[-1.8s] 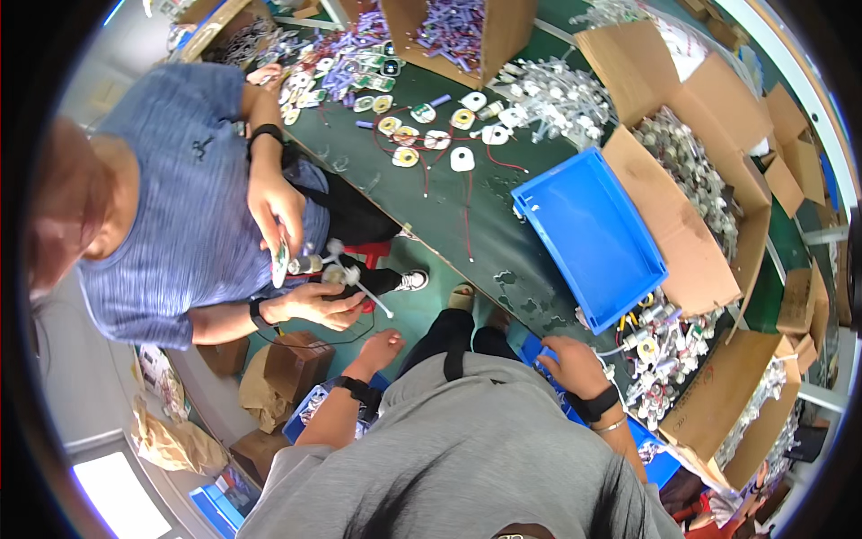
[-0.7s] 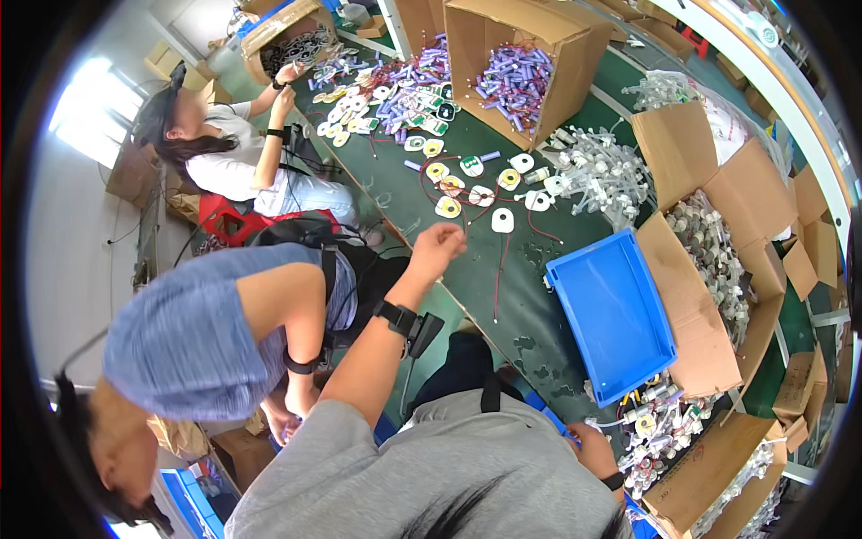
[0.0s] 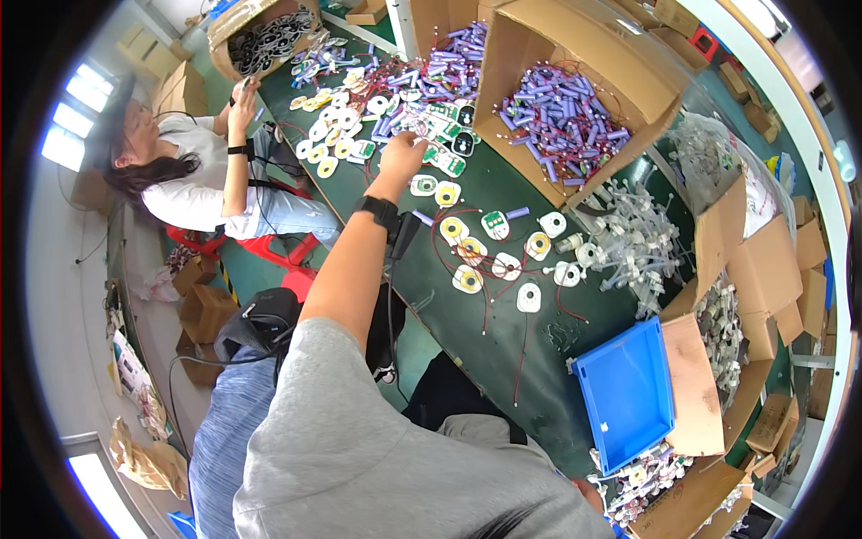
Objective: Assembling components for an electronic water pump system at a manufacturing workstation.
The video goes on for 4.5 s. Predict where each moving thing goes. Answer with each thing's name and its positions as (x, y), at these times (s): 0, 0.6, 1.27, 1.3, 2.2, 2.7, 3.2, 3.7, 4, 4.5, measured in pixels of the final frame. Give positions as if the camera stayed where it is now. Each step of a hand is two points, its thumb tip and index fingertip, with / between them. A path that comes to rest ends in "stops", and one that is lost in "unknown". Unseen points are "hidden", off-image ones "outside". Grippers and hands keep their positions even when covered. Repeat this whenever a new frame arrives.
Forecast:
green circuit board in white cover with wired battery: hidden hidden hidden hidden (445, 150) (454, 126) (478, 176) (445, 272) (430, 343) (419, 384)
left hand: (424, 142)/(413, 137) (429, 133)/(426, 110) (422, 154)/(424, 145) (424, 153)/(425, 145) (447, 159)/(439, 146) (453, 125)/(450, 125) (467, 170)/(468, 170) (433, 267)/(438, 266) (418, 340)/(426, 339) (413, 379)/(416, 379)
right hand: (569, 489)/(567, 485) (558, 487)/(559, 482) (553, 471)/(556, 463) (553, 471)/(556, 463) (547, 463)/(554, 457) (545, 462)/(553, 454) (547, 460)/(554, 451) (546, 471)/(554, 460) (512, 458)/(515, 444) (522, 393)/(522, 389)

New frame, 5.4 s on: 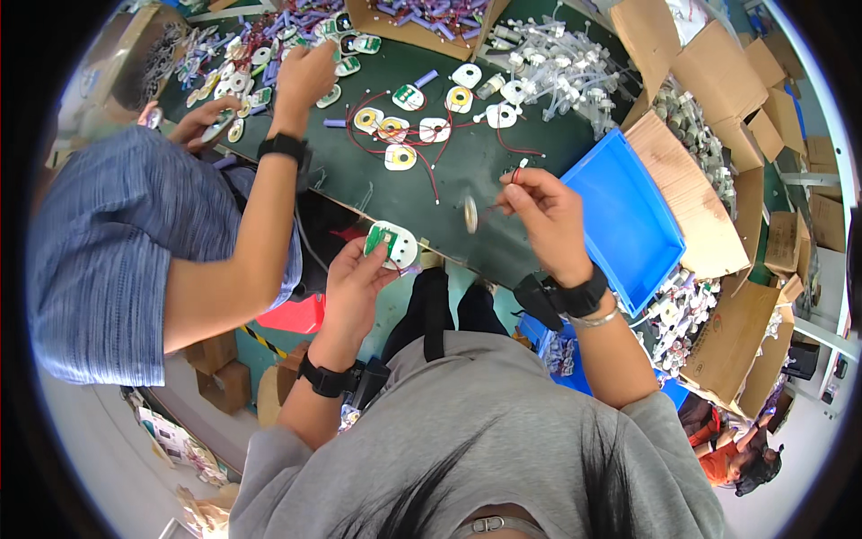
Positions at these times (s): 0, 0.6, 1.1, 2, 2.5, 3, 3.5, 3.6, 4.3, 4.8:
green circuit board in white cover with wired battery: (391, 245) (513, 234) (566, 263) (610, 290) (624, 305) (631, 285) (651, 256) (634, 251) (510, 172) (459, 199)
white LED module with red wire: (470, 214) hidden hidden hidden hidden hidden (585, 258) (574, 253) (500, 213) (516, 231)
left hand: (381, 247)/(386, 241) (503, 240)/(496, 212) (560, 274)/(554, 233) (606, 304)/(611, 256) (615, 326)/(620, 268) (623, 304)/(630, 248) (639, 261)/(637, 231) (624, 249)/(624, 218) (491, 156)/(497, 151) (438, 191)/(440, 174)
right hand: (507, 191)/(503, 184) (557, 268)/(556, 255) (596, 278)/(604, 274) (627, 290)/(640, 287) (643, 311)/(658, 308) (653, 292)/(669, 296) (598, 287)/(603, 258) (593, 285)/(595, 264) (767, 282)/(766, 276) (735, 137)/(736, 138)

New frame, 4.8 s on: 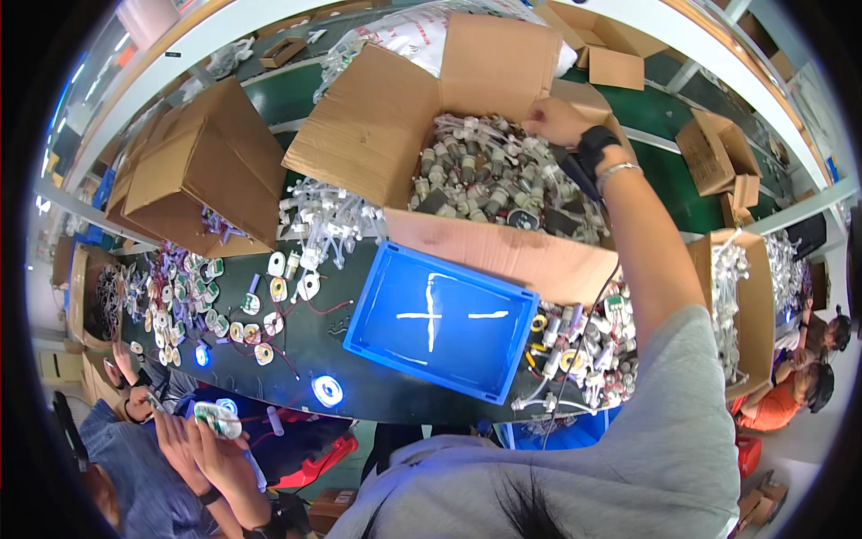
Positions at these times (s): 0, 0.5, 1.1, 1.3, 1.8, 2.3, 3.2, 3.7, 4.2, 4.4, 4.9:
green circuit board in white cover with wired battery: (217, 419) (243, 436) (251, 412) (254, 415) (277, 416) (257, 415) (262, 439) stops
white LED module with red wire: (327, 391) (299, 387) (340, 358) (318, 371) (338, 367) (312, 382) (331, 395) (341, 394) stops
left hand: (198, 424)/(203, 411) (221, 437)/(229, 426) (233, 413)/(233, 396) (234, 416)/(243, 410) (262, 421)/(272, 418) (236, 415)/(245, 407) (245, 428)/(255, 424) (241, 425)/(251, 422) (246, 416)/(255, 414) (246, 411)/(256, 407) (251, 404)/(261, 401)
right hand: (524, 127)/(532, 125) (487, 144)/(494, 131) (555, 168)/(557, 163) (526, 155)/(526, 146) (530, 169)/(526, 154) (643, 184)/(639, 163) (506, 140)/(505, 133) (501, 173)/(502, 162) (480, 156)/(478, 146) (469, 179)/(461, 165) (490, 147)/(479, 122)

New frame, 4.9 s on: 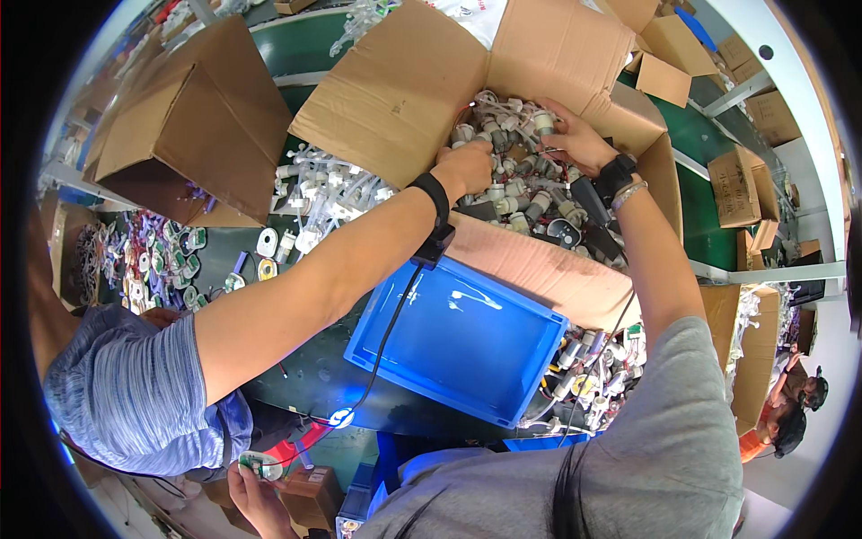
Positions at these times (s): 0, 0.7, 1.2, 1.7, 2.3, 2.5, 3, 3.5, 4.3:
green circuit board in white cover with wired battery: (260, 466) (252, 483) (247, 532) outside outside outside outside outside outside
white LED module with red wire: (342, 418) (330, 440) (314, 525) outside hidden hidden hidden hidden hidden
small white and silver pump motor: (547, 129) (611, 150) outside outside outside outside (370, 503) (373, 517) (379, 538)
left hand: (239, 424)/(250, 417) (226, 442)/(238, 432) (233, 533)/(236, 523) outside outside outside outside outside (369, 537)/(396, 538)
right hand: (544, 142)/(535, 110) (612, 207)/(613, 109) unknown

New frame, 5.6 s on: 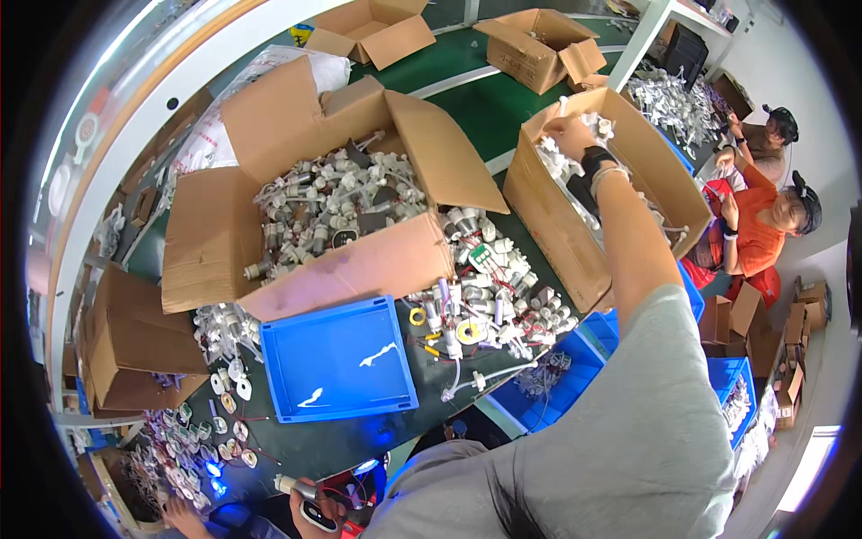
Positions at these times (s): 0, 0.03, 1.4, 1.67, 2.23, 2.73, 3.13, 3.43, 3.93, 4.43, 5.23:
green circuit board in white cover with wired battery: (318, 516) (318, 514) hidden hidden (310, 531) outside outside outside outside outside outside
white LED module with red wire: (365, 466) (364, 463) (360, 460) (363, 485) (364, 507) outside hidden hidden hidden outside outside
small white and silver pump motor: (294, 486) (294, 485) hidden hidden (285, 509) outside outside outside outside outside outside
clear tube with white fittings: hidden hidden hidden hidden (709, 201) outside outside outside outside outside outside
left hand: (323, 499)/(314, 487) (328, 499)/(315, 485) (296, 478)/(281, 455) (290, 496)/(277, 472) (281, 513)/(301, 507) outside outside outside outside outside outside
right hand: (555, 133)/(551, 131) (552, 135)/(547, 133) (603, 107)/(602, 106) (623, 126)/(621, 121) (716, 166)/(704, 151) outside outside outside outside outside outside

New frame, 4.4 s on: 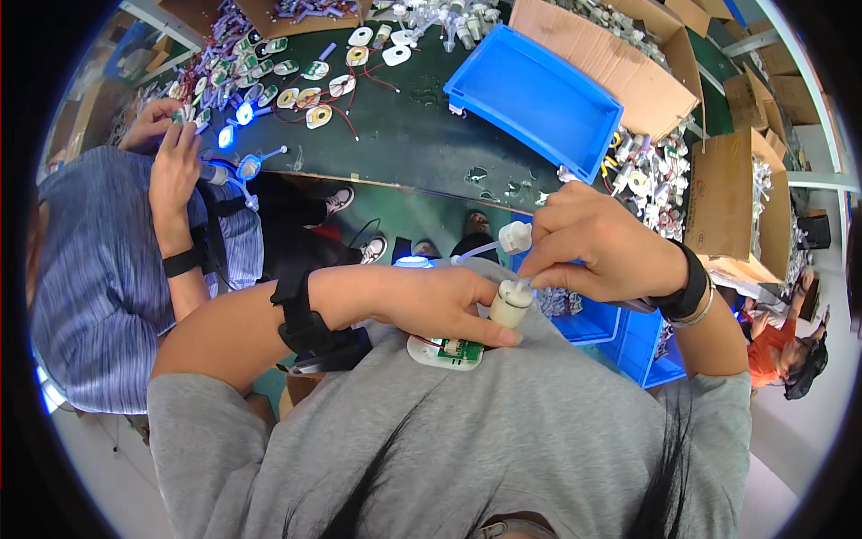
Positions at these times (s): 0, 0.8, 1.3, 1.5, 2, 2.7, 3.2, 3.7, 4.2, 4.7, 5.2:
green circuit board in white cover with wired battery: (446, 350) (442, 379) (447, 378) (449, 377) (435, 375) (405, 299) (417, 270) (427, 197) (442, 194) (452, 214) (450, 218)
small white and silver pump motor: (509, 306) (502, 346) (512, 346) (511, 345) (497, 349) (455, 229) (420, 196) hidden hidden hidden hidden
clear tube with white fittings: (515, 237) (504, 277) (513, 285) (510, 283) (494, 292) (417, 146) (362, 160) (424, 159) (497, 164) (505, 175) (514, 188)
left hand: (520, 344)/(503, 339) (509, 380)/(486, 375) (513, 378)/(501, 369) (512, 376)/(495, 369) (492, 379)/(479, 375) (473, 266)/(490, 262) (421, 197)/(452, 222) (372, 142)/(409, 181) (421, 195)/(436, 182) (436, 221)/(445, 197) (427, 234)/(435, 198)
right hand: (543, 288)/(538, 275) (529, 337)/(532, 328) (544, 332)/(543, 321) (539, 334)/(539, 324) (522, 341)/(525, 332) (567, 190)/(570, 175) (532, 160)/(494, 157) (483, 228)/(477, 216) (479, 221)/(477, 199) (482, 232)/(492, 219) (477, 237)/(493, 228)

